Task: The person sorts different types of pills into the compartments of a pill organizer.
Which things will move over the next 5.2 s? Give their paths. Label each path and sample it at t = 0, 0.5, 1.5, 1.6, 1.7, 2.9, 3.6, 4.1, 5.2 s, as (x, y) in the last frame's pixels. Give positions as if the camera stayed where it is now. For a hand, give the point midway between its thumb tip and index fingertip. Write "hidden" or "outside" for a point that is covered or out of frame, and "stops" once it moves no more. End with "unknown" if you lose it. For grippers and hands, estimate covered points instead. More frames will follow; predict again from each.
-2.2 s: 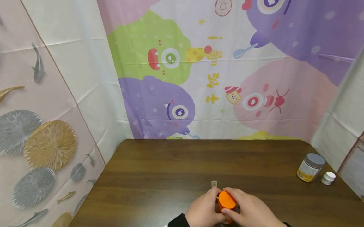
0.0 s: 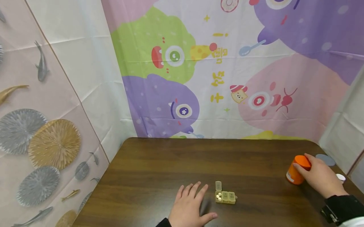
left hand: (209, 194) (209, 190) (217, 189) (217, 189) (217, 188) (218, 193) stops
right hand: (293, 157) (292, 172) (221, 194) (221, 194) (221, 194) (221, 195) (220, 194) (219, 194) (219, 183)

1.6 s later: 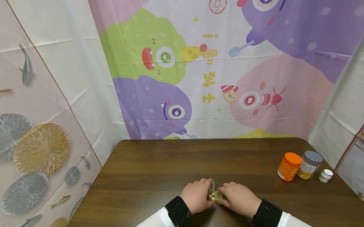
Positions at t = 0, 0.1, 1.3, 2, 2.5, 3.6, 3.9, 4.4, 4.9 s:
right hand: (215, 194) (215, 194) (215, 195) (213, 194) (212, 193) (212, 182) (212, 183) (211, 182) (218, 175)

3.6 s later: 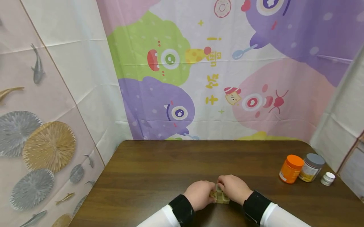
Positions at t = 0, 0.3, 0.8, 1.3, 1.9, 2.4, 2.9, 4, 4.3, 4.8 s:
translucent yellow pill organizer: (220, 197) (220, 197) (219, 198) (224, 196) (228, 198) (213, 198) stops
gray pill bottle with yellow label: (311, 170) (311, 170) (311, 170) (311, 170) (311, 170) (311, 170) (306, 171) (292, 195) (244, 204) (216, 206)
gray bottle cap with orange inside: (316, 160) (316, 160) (316, 160) (316, 160) (316, 160) (316, 160) (311, 159) (298, 186) (249, 195) (220, 198)
left hand: (212, 194) (211, 195) (213, 192) (213, 192) (215, 193) (210, 191) (204, 193) (207, 193) (209, 194) (213, 196)
right hand: (214, 183) (214, 184) (214, 183) (221, 176) (257, 169) (305, 154) (300, 155) (284, 178) (237, 189) (210, 192)

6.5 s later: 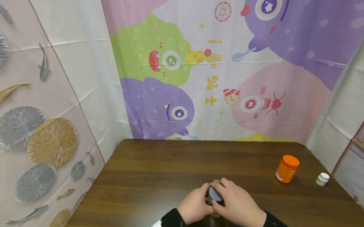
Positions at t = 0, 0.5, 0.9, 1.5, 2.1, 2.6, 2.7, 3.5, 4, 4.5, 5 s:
gray bottle cap with orange inside: (216, 195) (216, 193) (216, 194) (216, 193) (216, 193) (215, 195) (216, 194) (215, 193) (237, 180) (269, 193) (276, 199)
right hand: (207, 190) (206, 188) (208, 189) (207, 188) (206, 187) (207, 188) (206, 186) (207, 186) (229, 176) (261, 189) (267, 193)

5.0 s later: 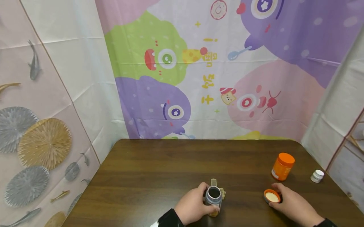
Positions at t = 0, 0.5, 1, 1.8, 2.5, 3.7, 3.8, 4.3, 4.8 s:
gray pill bottle with yellow label: (213, 201) (213, 201) (211, 202) (200, 189) (203, 187) (208, 184) (208, 184) (210, 184) (211, 184)
left hand: (212, 196) (212, 197) (210, 196) (202, 185) (204, 182) (206, 179) (206, 179) stops
right hand: (263, 191) (260, 191) (254, 187) (215, 189) (214, 191) stops

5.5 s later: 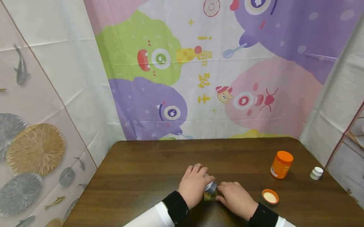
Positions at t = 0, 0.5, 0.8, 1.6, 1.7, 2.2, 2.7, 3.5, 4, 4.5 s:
translucent yellow pill organizer: (211, 196) (211, 196) (211, 196) (211, 197) (211, 197) (211, 197) (212, 196) (212, 195) (212, 195) (218, 193)
gray pill bottle with yellow label: (209, 185) (209, 185) (209, 185) (210, 186) (210, 186) (211, 186) (208, 184) (202, 185) (199, 186) (209, 203)
left hand: (206, 179) (207, 179) (206, 179) (207, 180) (207, 180) (208, 179) (205, 179) (201, 179) (197, 182) (208, 197)

